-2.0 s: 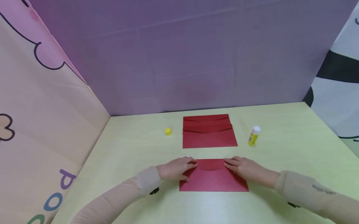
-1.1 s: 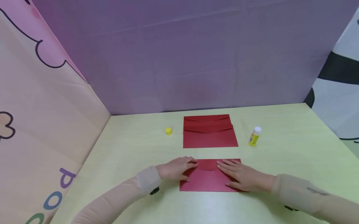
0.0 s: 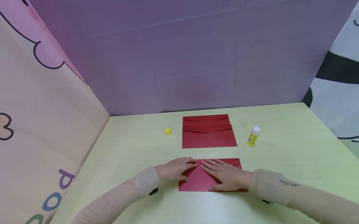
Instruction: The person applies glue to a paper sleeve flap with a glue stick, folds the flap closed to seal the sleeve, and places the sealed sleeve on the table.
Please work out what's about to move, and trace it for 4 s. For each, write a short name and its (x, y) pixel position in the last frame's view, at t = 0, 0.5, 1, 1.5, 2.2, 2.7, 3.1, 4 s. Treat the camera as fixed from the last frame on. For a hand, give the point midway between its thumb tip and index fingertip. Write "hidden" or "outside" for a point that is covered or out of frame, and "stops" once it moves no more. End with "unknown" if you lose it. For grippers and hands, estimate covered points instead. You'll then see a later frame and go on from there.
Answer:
right hand: (206, 178) (211, 179) (220, 178) (227, 177) (224, 180) (214, 180) (210, 180) (207, 177)

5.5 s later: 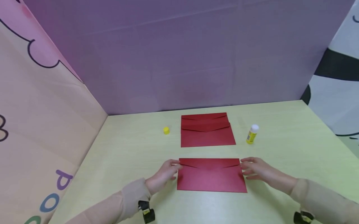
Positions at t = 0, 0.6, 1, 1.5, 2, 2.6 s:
red paper envelope: (211, 175) (210, 168) (210, 156) (209, 146) (208, 140) hidden
left hand: (182, 164) (182, 160) (181, 149) (181, 140) (182, 135) unknown
right hand: (243, 162) (240, 159) (239, 149) (237, 140) (235, 135) unknown

